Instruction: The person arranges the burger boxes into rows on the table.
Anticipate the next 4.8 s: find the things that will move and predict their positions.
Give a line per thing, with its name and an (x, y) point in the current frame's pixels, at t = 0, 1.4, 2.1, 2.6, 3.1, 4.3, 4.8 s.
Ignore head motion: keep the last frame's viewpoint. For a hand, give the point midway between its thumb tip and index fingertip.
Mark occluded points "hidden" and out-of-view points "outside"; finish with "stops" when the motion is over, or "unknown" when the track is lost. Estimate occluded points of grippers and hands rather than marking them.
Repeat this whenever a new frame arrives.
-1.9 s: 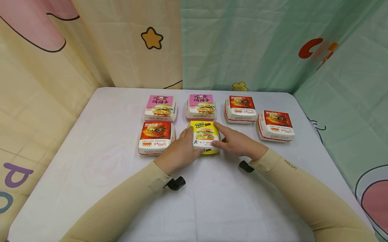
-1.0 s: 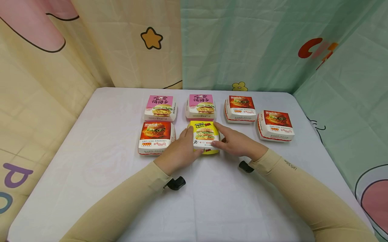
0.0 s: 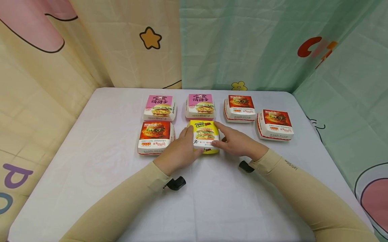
left hand: (196, 138) (198, 139) (198, 140) (199, 141) (199, 140) (204, 132) (227, 120)
right hand: (211, 133) (211, 133) (211, 133) (211, 133) (211, 133) (220, 122) (240, 111)

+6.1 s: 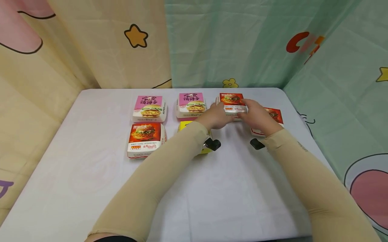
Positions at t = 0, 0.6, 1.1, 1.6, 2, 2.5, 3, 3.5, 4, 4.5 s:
red and white burger box: (268, 122) (268, 122) (268, 122) (267, 122) (266, 124) (258, 132) (250, 134) (246, 135) (242, 133) (239, 134)
left hand: (229, 111) (229, 115) (228, 111) (245, 116) (254, 124) (249, 130) (241, 133) (236, 134) (233, 134) (232, 135)
right hand: (239, 107) (235, 107) (235, 104) (272, 108) (268, 115) (259, 124) (257, 124) (253, 127) (250, 125) (247, 125)

